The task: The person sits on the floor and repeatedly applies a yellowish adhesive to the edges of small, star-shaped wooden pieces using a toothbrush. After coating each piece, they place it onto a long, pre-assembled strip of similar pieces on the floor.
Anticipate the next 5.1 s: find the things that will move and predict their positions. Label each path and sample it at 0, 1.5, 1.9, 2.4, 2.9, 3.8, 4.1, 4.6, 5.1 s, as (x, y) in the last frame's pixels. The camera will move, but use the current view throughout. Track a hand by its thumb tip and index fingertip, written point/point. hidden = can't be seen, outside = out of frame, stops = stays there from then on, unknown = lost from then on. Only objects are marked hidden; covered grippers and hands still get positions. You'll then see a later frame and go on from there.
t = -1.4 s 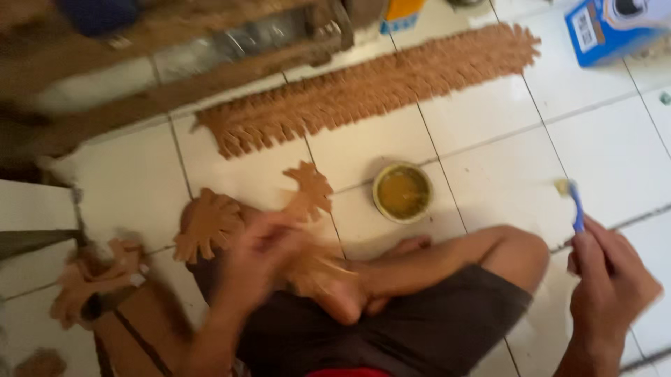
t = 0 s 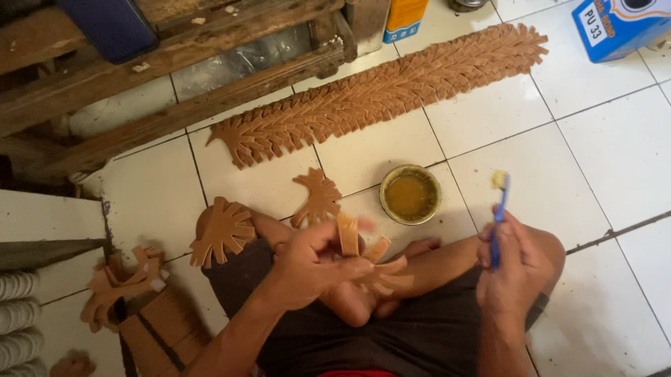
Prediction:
blue toothbrush: (499, 217) (443, 206) (522, 233) (426, 248) (436, 249) (422, 238) (425, 241) (493, 230) (419, 239)
brown star-shaped cutout: (367, 264) (349, 242) (375, 251) (357, 258) (358, 260) (355, 253) (352, 251) (345, 242) (349, 233)
left hand: (358, 262)/(366, 233) (350, 254)/(356, 242) (377, 263)/(386, 250) (361, 263)/(375, 239) (360, 263)/(376, 237) (359, 254)/(372, 230) (354, 251)/(372, 230) (347, 240)/(358, 216) (353, 233)/(363, 206)
right hand: (498, 227)/(490, 212) (463, 222)/(457, 212) (536, 248)/(530, 241) (439, 259)/(436, 239) (443, 258)/(439, 241) (437, 256)/(435, 237) (439, 256)/(437, 237) (495, 236)/(489, 219) (430, 254)/(428, 235)

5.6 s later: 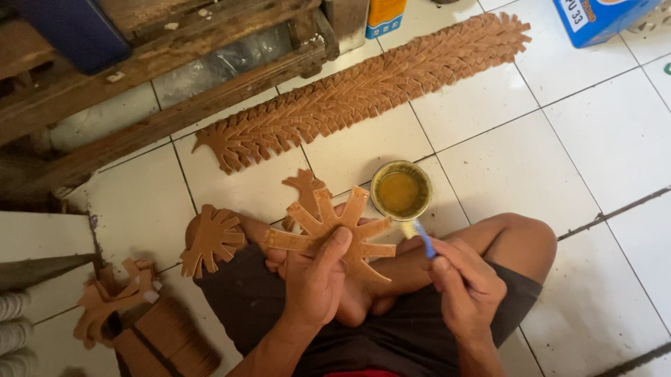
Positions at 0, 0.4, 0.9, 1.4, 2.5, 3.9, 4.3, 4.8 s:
blue toothbrush: (428, 243) (449, 233) (419, 226) (414, 212) (421, 231) (421, 216) (463, 203) (453, 196)
brown star-shaped cutout: (338, 235) (324, 220) (324, 220) (329, 220) (332, 214) (328, 209) (223, 168) (204, 157)
left hand: (341, 234)/(348, 206) (340, 231)/(333, 201) (338, 225)/(338, 203) (343, 225)/(344, 206) (350, 234)/(353, 216) (345, 223)/(352, 202) (229, 184)/(227, 179) (201, 155)/(209, 157)
right hand: (434, 252)/(428, 235) (457, 245)/(452, 227) (425, 244)/(424, 226) (425, 231)/(422, 220) (434, 242)/(433, 224) (438, 235)/(436, 221) (467, 208)/(460, 201) (459, 198)/(452, 199)

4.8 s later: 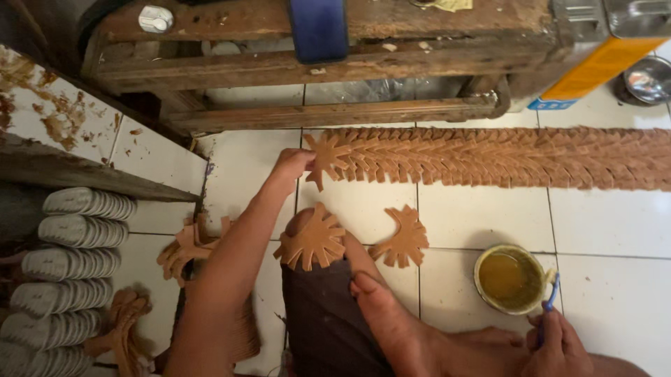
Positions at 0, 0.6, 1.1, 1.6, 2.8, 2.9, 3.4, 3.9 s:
blue toothbrush: (548, 305) (547, 307) (541, 305) (535, 300) (515, 283) (511, 281) (620, 345) (535, 352)
brown star-shaped cutout: (407, 237) (407, 237) (407, 237) (407, 237) (407, 237) (422, 238) (429, 241) outside
left hand: (317, 149)/(323, 153) (329, 142)/(332, 149) (330, 143)/(332, 148) (311, 145)/(314, 145) (395, 249)/(391, 236) (396, 253)/(392, 234) (423, 235)/(413, 221) (467, 336)/(469, 330)
right hand: (556, 311)/(545, 306) (554, 314)/(548, 305) (544, 315)/(540, 303) (537, 314)/(534, 306) (519, 297)/(523, 286) (517, 293)/(517, 283) (625, 360)/(624, 343) outside/(554, 360)

